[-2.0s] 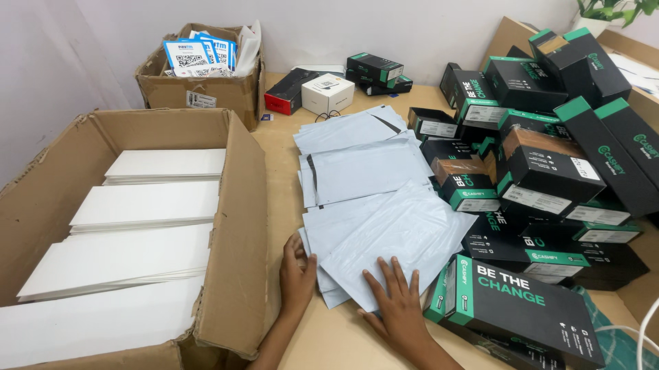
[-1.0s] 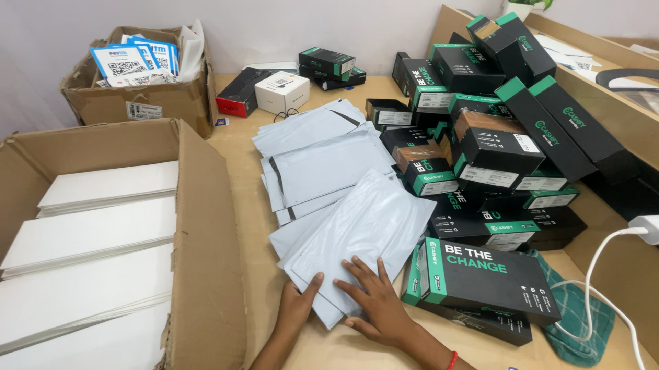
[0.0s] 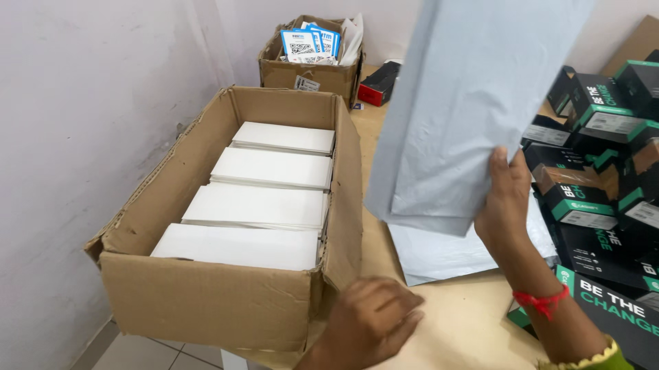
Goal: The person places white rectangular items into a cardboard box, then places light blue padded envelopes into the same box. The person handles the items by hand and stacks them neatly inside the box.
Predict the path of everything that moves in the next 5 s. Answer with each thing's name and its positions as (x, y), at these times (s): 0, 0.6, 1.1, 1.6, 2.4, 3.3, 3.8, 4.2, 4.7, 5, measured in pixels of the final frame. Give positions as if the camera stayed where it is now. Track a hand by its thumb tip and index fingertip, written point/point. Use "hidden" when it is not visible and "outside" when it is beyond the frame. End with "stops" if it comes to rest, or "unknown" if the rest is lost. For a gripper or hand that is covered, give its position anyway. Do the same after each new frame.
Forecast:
bunch of light blue padded envelopes: (474, 105) (218, 171) (244, 232) (242, 224) stops
bunch of black-striped light blue envelopes: (448, 162) (448, 162) (448, 162) (448, 162) (448, 162) (469, 162) (469, 221) (456, 225) (334, 117) (276, 132)
left hand: (420, 315)/(416, 302) (344, 254)/(333, 247) (344, 257)/(334, 247) (331, 257)/(321, 250) (441, 296)/(437, 280) (434, 286)/(437, 252) (417, 256)/(373, 232) (411, 242)/(366, 219) (283, 146)/(256, 104) (234, 158)/(225, 136)
right hand: (499, 147)/(487, 136) (269, 137)/(286, 151) (279, 202)/(296, 204) (272, 178)/(273, 179) (476, 209)/(473, 177) (468, 203)/(463, 199) (453, 271)/(455, 266) (452, 251)/(451, 214) (411, 122)/(404, 140) (319, 110)/(322, 115)

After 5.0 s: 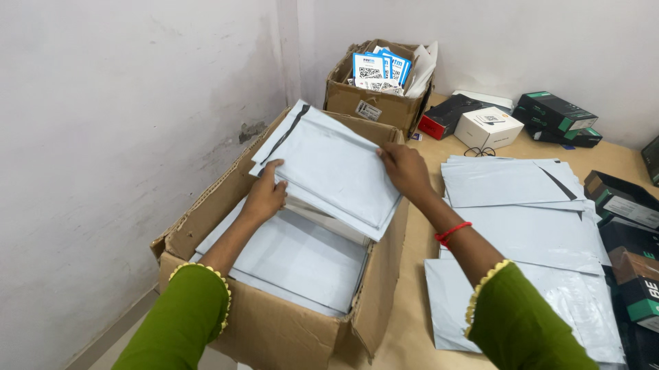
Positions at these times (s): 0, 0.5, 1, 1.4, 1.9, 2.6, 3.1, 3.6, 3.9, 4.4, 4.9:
bunch of black-striped light blue envelopes: (332, 170) (320, 179) (317, 180) (316, 182) (324, 184) stops
light blue padded envelope: (525, 236) (525, 236) (525, 236) (525, 236) (525, 236) (525, 236) (507, 237) (493, 287) (514, 287) (392, 203) (299, 219)
left hand: (287, 184)/(282, 161) (300, 231)/(300, 212) (325, 273)/(338, 249) (327, 232)/(328, 230) (294, 184)/(285, 161) (464, 320)/(434, 275) (429, 269)/(408, 249) (431, 271)/(422, 267) (454, 275)/(441, 266) (323, 194)/(299, 167) (243, 203)/(233, 200)
right hand: (378, 151)/(380, 156) (371, 163)/(370, 167) (337, 198)/(335, 173) (338, 194)/(338, 174) (453, 203)/(451, 183) (529, 272)/(520, 263) (524, 264)/(519, 257) (514, 334)/(503, 324) (528, 324)/(529, 280) (493, 222)/(502, 188) (344, 215)/(358, 193)

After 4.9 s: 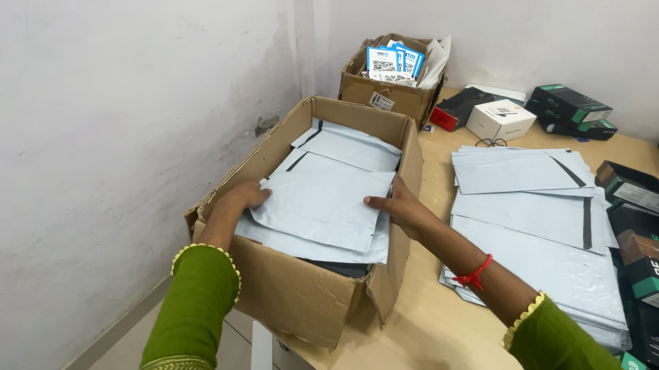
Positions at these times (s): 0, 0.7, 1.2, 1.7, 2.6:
light blue padded envelope: (321, 206) (330, 169) (328, 178) stops
light blue padded envelope: (535, 269) (535, 269) (535, 269) (535, 269) (507, 280)
left hand: (268, 191)/(257, 190) (342, 234)/(351, 184) (347, 230)/(346, 203) (373, 242)/(371, 211) (478, 308)/(481, 309)
right hand: (367, 198)/(379, 179) (380, 167)/(393, 155) (371, 189)/(371, 180) (434, 232)/(416, 213) (530, 279)/(530, 265)

